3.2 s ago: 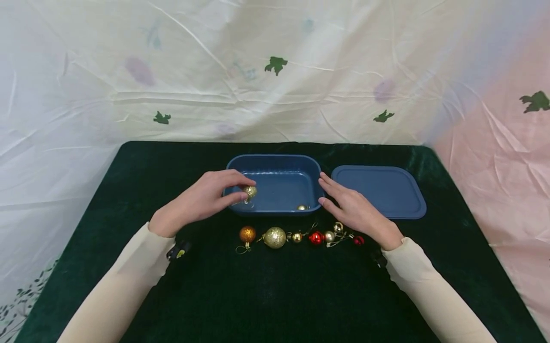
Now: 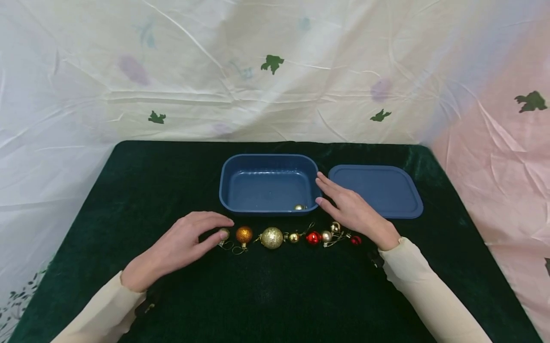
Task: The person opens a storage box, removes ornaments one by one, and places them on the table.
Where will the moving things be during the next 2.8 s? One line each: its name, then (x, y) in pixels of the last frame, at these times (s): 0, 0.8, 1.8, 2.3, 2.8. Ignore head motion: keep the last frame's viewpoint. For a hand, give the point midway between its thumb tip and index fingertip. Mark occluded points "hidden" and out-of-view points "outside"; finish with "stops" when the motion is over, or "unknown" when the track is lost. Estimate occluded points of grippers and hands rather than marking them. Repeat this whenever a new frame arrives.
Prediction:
left hand: (231, 229) (286, 193) (302, 196) (305, 204) (304, 206)

